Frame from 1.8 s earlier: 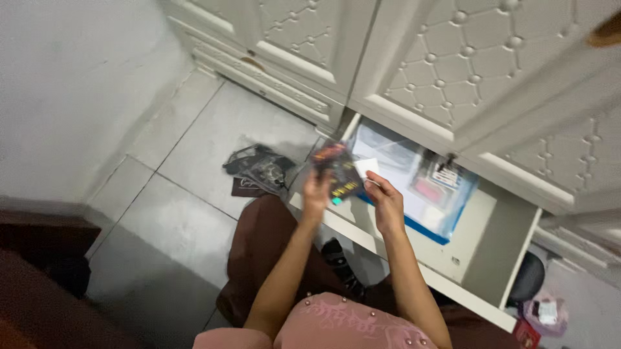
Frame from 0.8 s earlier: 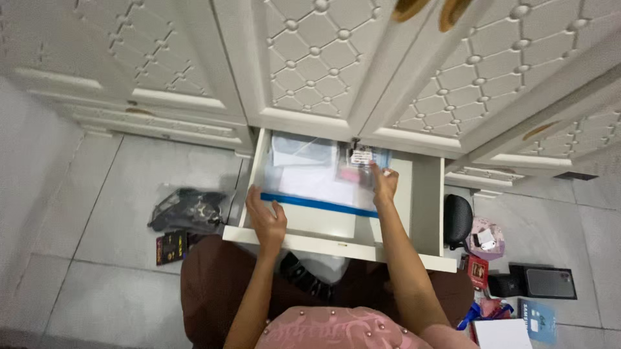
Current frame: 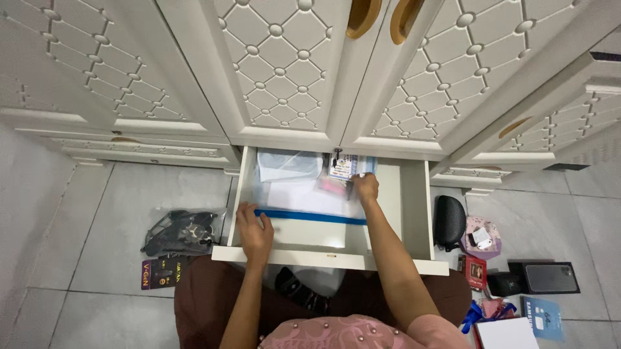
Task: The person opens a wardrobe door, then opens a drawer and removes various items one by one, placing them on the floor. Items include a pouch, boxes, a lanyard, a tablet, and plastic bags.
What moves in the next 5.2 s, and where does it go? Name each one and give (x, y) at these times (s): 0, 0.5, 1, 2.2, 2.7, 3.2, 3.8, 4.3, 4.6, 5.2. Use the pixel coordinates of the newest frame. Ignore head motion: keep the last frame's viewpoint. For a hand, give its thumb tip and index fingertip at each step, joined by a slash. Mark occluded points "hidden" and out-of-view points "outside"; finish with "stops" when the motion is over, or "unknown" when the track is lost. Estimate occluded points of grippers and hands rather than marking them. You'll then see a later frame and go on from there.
clear plastic packet with printed cards: (340, 182) (352, 192) (349, 200) (322, 203) (313, 204) (282, 201) (305, 214) (336, 228) (351, 222) (429, 237)
small spiral notebook with blue back: (343, 166) (358, 172) (358, 176) hidden hidden hidden (284, 212) (305, 215) (301, 210) (405, 215)
blue and pink card holder in plastic wrap: (328, 176) (328, 176) (328, 176) (328, 176) (338, 171) (344, 192) (356, 208) hidden hidden hidden
left hand: (263, 215)/(256, 206) (263, 214)/(258, 207) (327, 197)/(325, 189) (309, 209)/(312, 206) (302, 213)/(304, 209) (275, 217)/(274, 209) (283, 226)/(293, 223) (312, 229)/(315, 234) (302, 227)/(304, 208) (405, 229)/(395, 193)
right hand: (353, 177)/(362, 177) (372, 185)/(368, 189) (367, 194)/(366, 197) (347, 192)/(341, 189) (338, 187)/(357, 184) (357, 206)/(359, 205) (369, 223)/(371, 220) (353, 235)/(354, 216) (367, 231)/(368, 214) (442, 242)/(437, 234)

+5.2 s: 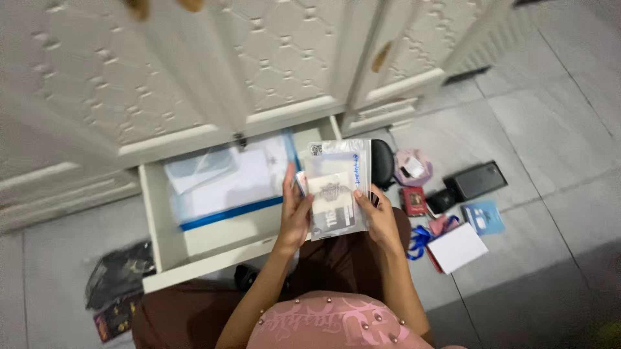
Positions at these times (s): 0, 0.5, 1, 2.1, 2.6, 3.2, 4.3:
clear plastic packet with printed cards: (337, 194) (412, 210) (493, 228) (443, 233) stops
small spiral notebook with blue back: (303, 183) hidden hidden (476, 216) stops
translucent plastic bag with pink logo: (233, 184) (233, 184) (233, 184) (233, 184) (242, 183) (241, 194) (247, 193)
left hand: (313, 195)/(293, 164) (395, 201)/(395, 181) (383, 199)/(388, 194) (292, 202)/(283, 172) (294, 196)/(293, 192) (279, 210)/(277, 202) (282, 204)/(280, 201)
right hand: (358, 192)/(354, 185) (427, 221)/(419, 215) (502, 232)/(495, 229) (478, 228)/(482, 230) (312, 166)/(308, 165) (285, 177)/(286, 183) (280, 197)/(283, 192)

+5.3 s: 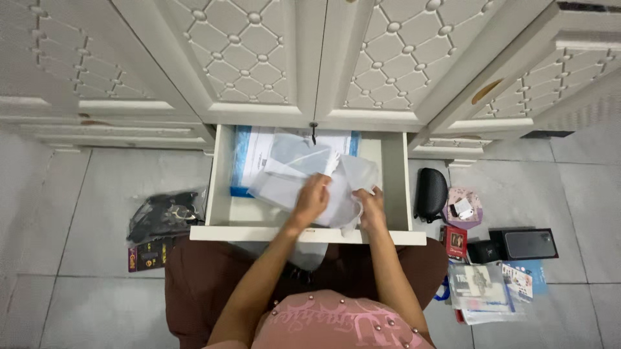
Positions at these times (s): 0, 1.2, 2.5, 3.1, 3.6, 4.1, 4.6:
white drawstring pouch: (302, 157) (231, 185) (343, 190) (304, 185) (225, 187) (103, 273) (111, 267)
translucent plastic bag with pink logo: (315, 193) (324, 187) (341, 174) stops
left hand: (327, 191)/(330, 181) (207, 190)/(211, 189) (310, 181)/(316, 176) (280, 186)/(283, 180) (235, 210)/(227, 201) (121, 277)/(111, 278) (135, 266)/(114, 289)
right hand: (354, 188)/(372, 186) (326, 174)/(327, 167) (360, 205)/(369, 193) (346, 206)/(347, 194) (276, 191)/(280, 179) (305, 193)/(306, 187) (301, 195)/(299, 193)

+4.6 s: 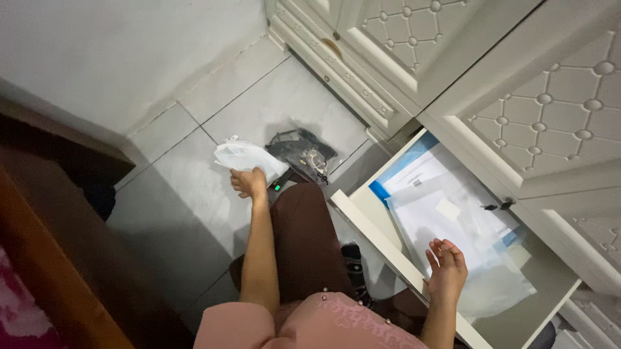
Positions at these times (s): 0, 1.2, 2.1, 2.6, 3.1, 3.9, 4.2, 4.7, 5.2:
translucent plastic bag with pink logo: (454, 240) (427, 230) (372, 125) (193, 144) (205, 156) (242, 167) stops
blue document folder with papers: (441, 194) (441, 194) (441, 194) (441, 194) (441, 194) (441, 194) (447, 210) (454, 214) (466, 226)
left hand: (258, 170)/(231, 172) (402, 196)/(398, 184) (342, 166)/(342, 162) (197, 181)/(198, 172) (193, 175)/(178, 179) (415, 241)/(413, 227) (417, 235)/(415, 224) (418, 234)/(416, 226) (402, 204)/(382, 187)
right hand: (446, 247)/(444, 243) (477, 291)/(500, 283) (483, 213)/(488, 196) (350, 210)/(354, 202) (350, 212)/(354, 204) (462, 264)/(471, 263) (466, 256)/(466, 257) (466, 257)/(467, 266) (489, 278)/(484, 278)

